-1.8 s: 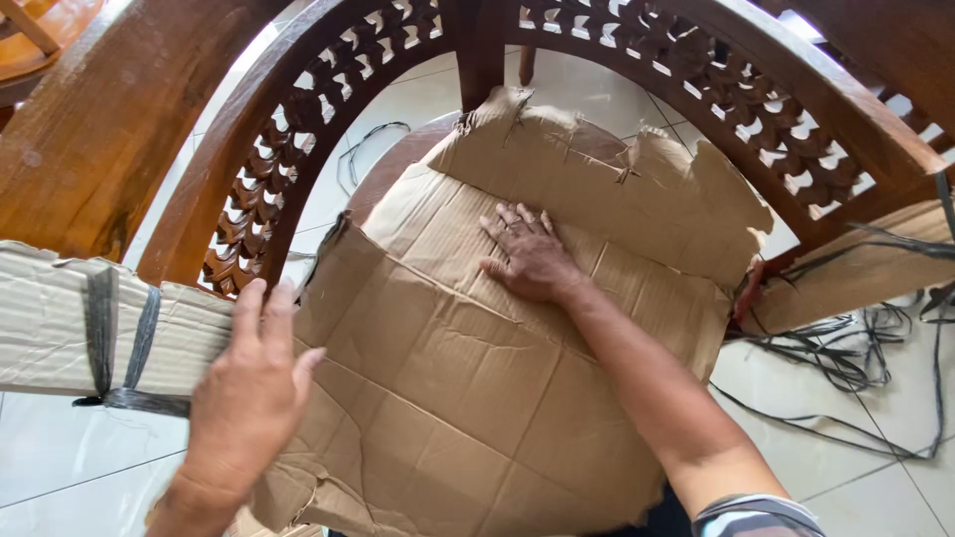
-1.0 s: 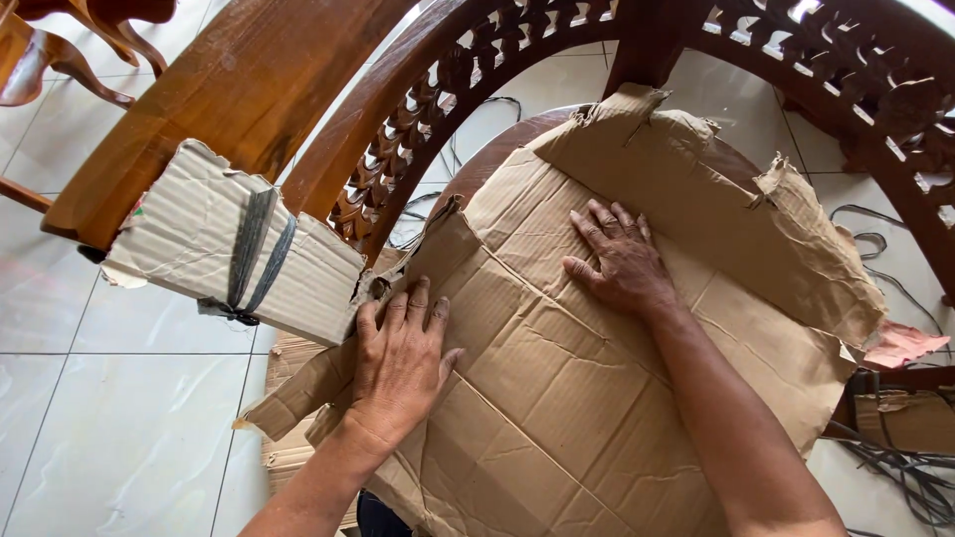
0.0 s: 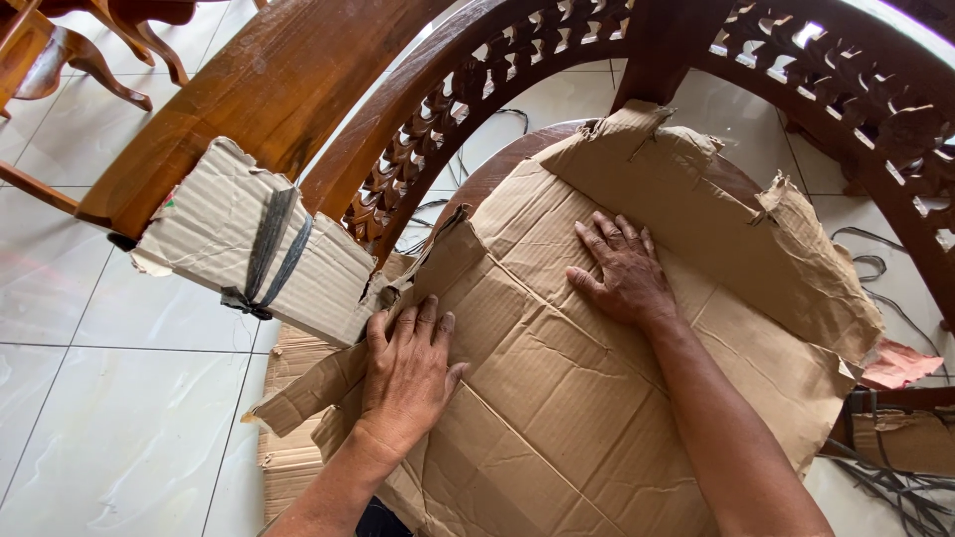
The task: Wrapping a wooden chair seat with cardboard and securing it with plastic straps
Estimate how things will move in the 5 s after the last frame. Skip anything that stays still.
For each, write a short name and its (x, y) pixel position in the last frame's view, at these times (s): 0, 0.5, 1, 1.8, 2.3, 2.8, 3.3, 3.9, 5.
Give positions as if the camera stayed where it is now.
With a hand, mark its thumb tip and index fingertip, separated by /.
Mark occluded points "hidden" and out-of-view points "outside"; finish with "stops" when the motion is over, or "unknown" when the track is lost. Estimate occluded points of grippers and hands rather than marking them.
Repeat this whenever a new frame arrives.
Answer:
large brown cardboard sheet: (588, 337) (589, 338) (590, 339) (591, 339) (585, 342) (606, 346) (637, 328) (619, 290) (608, 288)
left hand: (464, 368)/(448, 318) (464, 367)/(447, 319) (462, 367)/(446, 321) (460, 366)/(444, 319) (466, 367)/(446, 317) (475, 357)/(447, 313) (480, 406)/(454, 360) (506, 366)/(486, 322) (620, 264)/(598, 216)
right hand: (564, 274)/(576, 227) (565, 274)/(576, 229) (565, 276)/(575, 230) (570, 273)/(581, 231) (638, 375)/(628, 343) outside/(713, 516) (851, 444)/(888, 396) (807, 367)/(815, 334) (617, 179)/(661, 136)

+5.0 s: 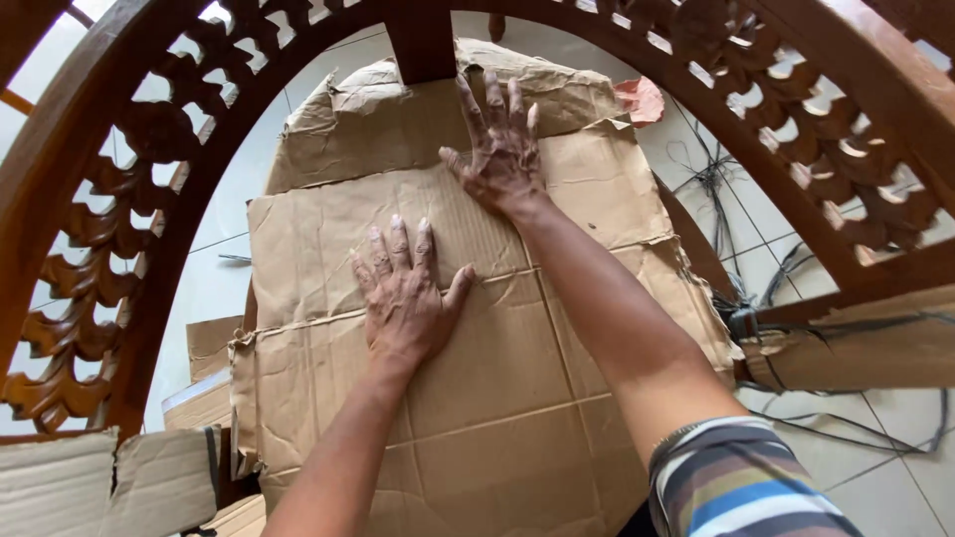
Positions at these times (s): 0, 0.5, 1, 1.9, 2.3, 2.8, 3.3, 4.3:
large brown cardboard sheet: (477, 298) (479, 291) (489, 294) (501, 293) (492, 294) (470, 289) (465, 290) (464, 275)
left hand: (472, 272)/(422, 223) (474, 261)/(423, 210) (480, 316)/(435, 261) (482, 319)/(434, 269) (483, 321)/(435, 267) (483, 319)/(470, 281) (496, 488)/(508, 394) (436, 416)/(465, 366)
right hand: (441, 152)/(460, 81) (414, 143)/(421, 78) (438, 130)/(441, 81) (393, 117)/(421, 86) (405, 134)/(422, 85) (529, 368)/(517, 291) (568, 461)/(563, 379) (617, 379)/(608, 346)

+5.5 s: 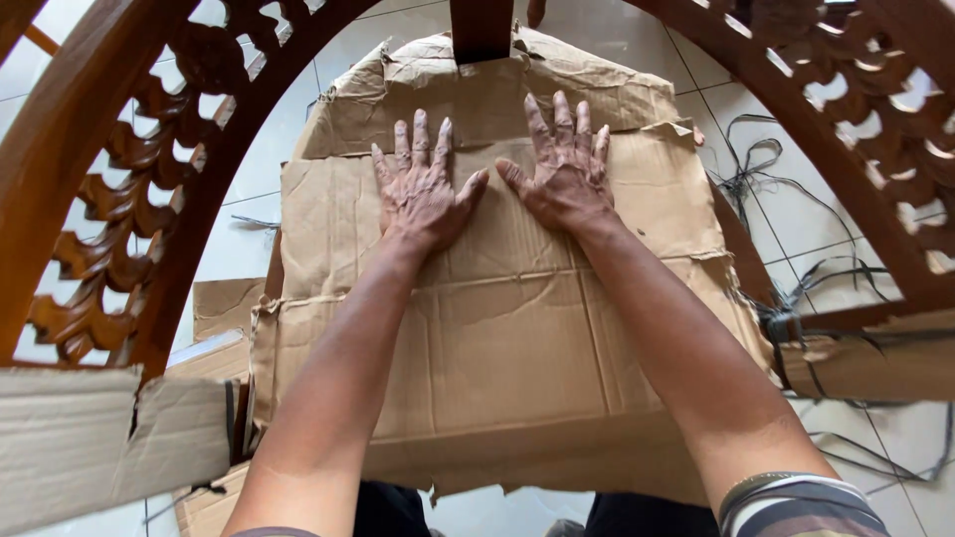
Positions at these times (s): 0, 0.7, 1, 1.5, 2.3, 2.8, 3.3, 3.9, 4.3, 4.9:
large brown cardboard sheet: (500, 268) (484, 272) (496, 260) (497, 282) (508, 279) (514, 281) (497, 272) (489, 289) (484, 262) (521, 294)
left hand: (485, 173)/(443, 122) (480, 126)/(430, 79) (476, 131)/(420, 83) (505, 341)/(501, 267) (461, 424)/(501, 378) (455, 428)/(499, 392) (398, 503)/(410, 442) (376, 459)/(387, 414) (436, 468)/(471, 457) (527, 466)/(505, 368)
right hand: (500, 165)/(530, 100) (479, 133)/(511, 80) (526, 433)/(537, 335) (584, 416)/(578, 391) (639, 467)/(680, 441) (678, 407)/(663, 382) (663, 417)/(652, 382) (661, 416)/(650, 376) (667, 394)/(645, 364) (661, 483)/(732, 450)

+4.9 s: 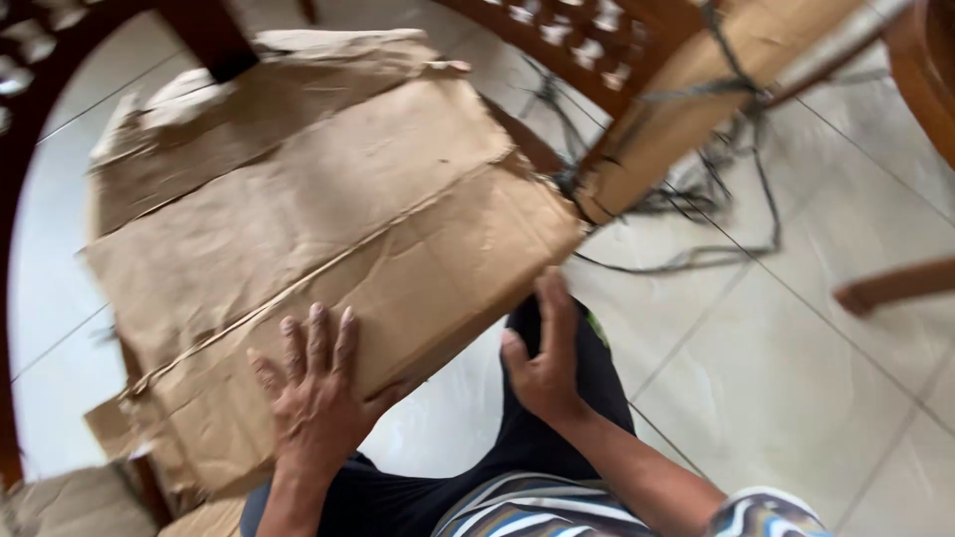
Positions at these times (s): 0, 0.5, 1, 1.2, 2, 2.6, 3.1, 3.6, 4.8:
large brown cardboard sheet: (328, 246) (349, 225) (338, 252) (322, 255) (314, 246) (326, 245) (332, 245) (329, 250) (337, 252)
left hand: (411, 388)/(347, 315) (388, 389)/(358, 326) (383, 393)/(351, 334) (368, 398)/(345, 338) (350, 455)/(311, 440) (389, 435)/(387, 422) (407, 427)/(396, 414) (391, 415)/(384, 407) (402, 440)/(395, 427)
right hand: (509, 338)/(539, 281) (514, 353)/(512, 317) (523, 315)/(515, 290) (500, 309)/(490, 279) (447, 358)/(420, 285) (459, 366)/(421, 278) (450, 363)/(424, 275) (451, 364)/(423, 277) (552, 331)/(527, 330)

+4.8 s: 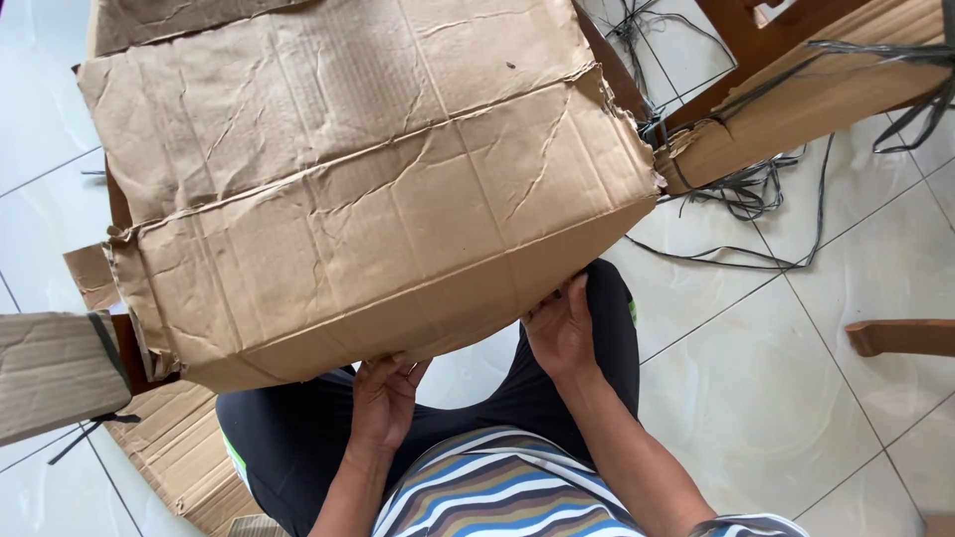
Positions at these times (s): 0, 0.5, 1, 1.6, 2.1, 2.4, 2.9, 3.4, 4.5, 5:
large brown cardboard sheet: (358, 142) (355, 144) (363, 145) (367, 139) (356, 116) (338, 102) (336, 98) (350, 106) (356, 129) (346, 108)
left hand: (398, 362)/(392, 347) (401, 362)/(394, 346) (399, 363)/(399, 360) (393, 350)/(360, 295) (369, 321)/(360, 227) (348, 318)/(348, 222) (383, 318)/(335, 211) (297, 48)/(229, 6) outside outside
right hand: (582, 281)/(553, 274) (618, 275)/(564, 273) (609, 269)/(571, 255) (527, 324)/(534, 355) (497, 268)/(468, 174) (504, 238)/(474, 163) (496, 224)/(484, 130) (315, 15)/outside outside (333, 45)/outside

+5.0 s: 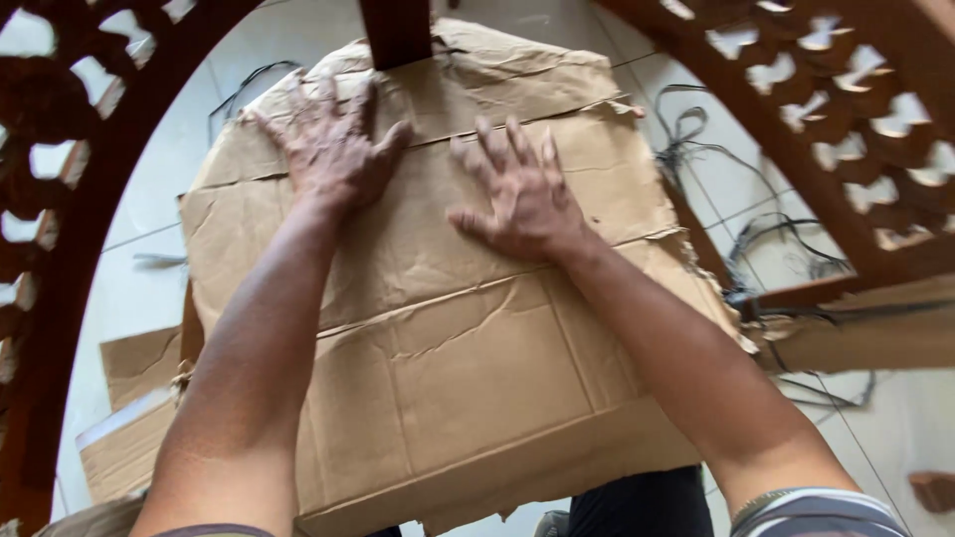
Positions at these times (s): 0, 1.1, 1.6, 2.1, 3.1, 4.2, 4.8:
large brown cardboard sheet: (448, 276) (455, 260) (371, 226) stops
black plastic strap: (254, 75) (254, 75) (254, 75) (254, 75) (254, 75) (528, 135) (561, 186)
left hand: (414, 126)/(373, 77) (438, 250)/(411, 193) outside outside outside outside (625, 57)/(597, 76)
right hand: (449, 218)/(455, 142) (500, 286)/(510, 214) outside outside unknown

